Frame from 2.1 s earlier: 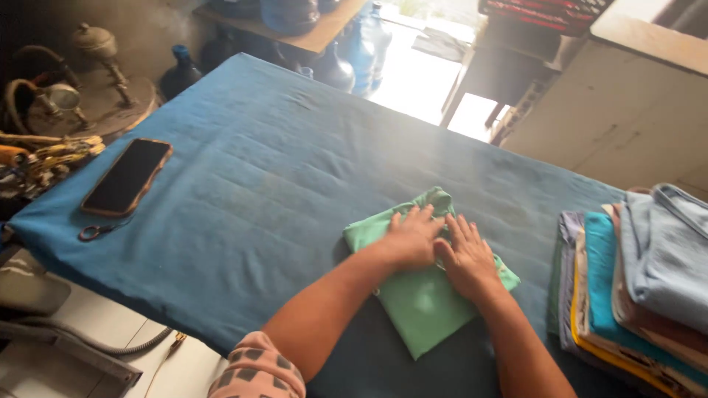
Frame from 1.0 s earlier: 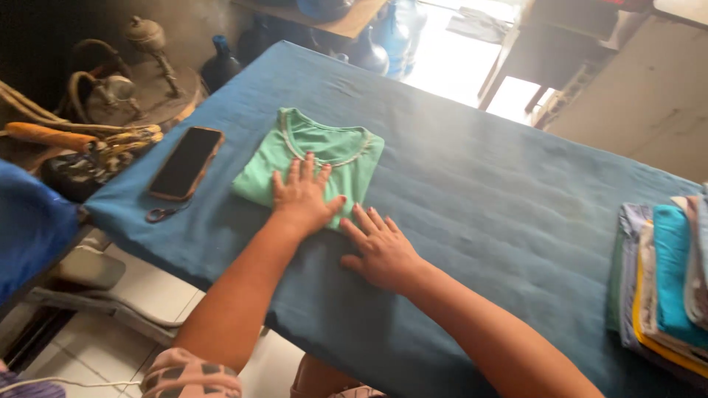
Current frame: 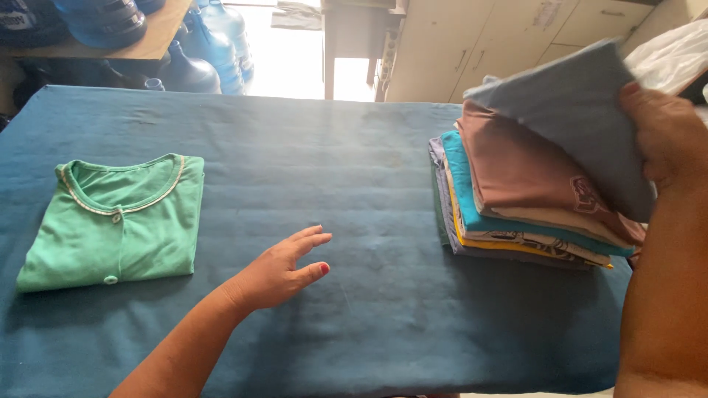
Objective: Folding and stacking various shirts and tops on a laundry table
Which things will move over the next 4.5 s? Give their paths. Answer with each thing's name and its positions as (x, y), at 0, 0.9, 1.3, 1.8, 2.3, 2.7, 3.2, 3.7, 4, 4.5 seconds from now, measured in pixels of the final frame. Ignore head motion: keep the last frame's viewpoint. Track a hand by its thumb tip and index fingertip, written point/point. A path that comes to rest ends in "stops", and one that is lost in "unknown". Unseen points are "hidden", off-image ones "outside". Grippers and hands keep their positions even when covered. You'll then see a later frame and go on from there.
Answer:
light blue ribbed top: (575, 116) (310, 276) (316, 265) (304, 269) (304, 269) (304, 269) (313, 272) (267, 238) (116, 198) (109, 223)
left hand: (325, 266)/(330, 237) (269, 248)/(241, 220) (260, 213)/(245, 209) (314, 282)/(302, 234) (351, 375)/(368, 313) (314, 363)/(301, 291) (253, 287)/(224, 272) (209, 241)/(185, 205) (50, 216)/outside (199, 265)/(178, 214)
right hand: (624, 84)/(623, 105) (358, 279)/(353, 237) (379, 214)/(386, 201) (353, 249)/(360, 206) (299, 267)/(283, 232) (263, 297)/(240, 262) (367, 220)/(395, 240) (303, 223)/(315, 206) (183, 196)/(210, 171) (312, 254)/(301, 222)

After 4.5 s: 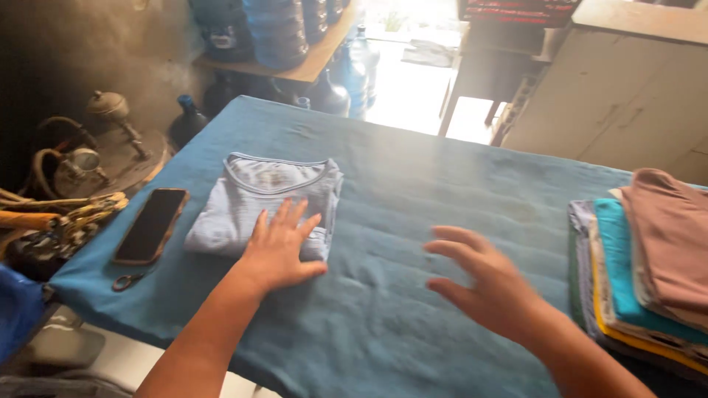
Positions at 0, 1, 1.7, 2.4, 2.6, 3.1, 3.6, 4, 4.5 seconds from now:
brown T-shirt with round logo: (671, 243) outside outside (470, 208) (443, 290) (430, 312) stops
left hand: (319, 263)/(313, 215) (464, 338)/(472, 301) (533, 373)/(515, 255) (418, 205)/(404, 202) (344, 310)/(376, 299) (394, 244)/(380, 238) (397, 261)/(388, 222) (418, 303)/(394, 252) (402, 361)/(393, 295)
right hand: (432, 285)/(428, 251) outside outside (575, 243)/(563, 227) (492, 368)/(481, 349) (509, 279)/(515, 268) (477, 248)/(488, 224) (459, 295)/(476, 255) (443, 318)/(453, 269)

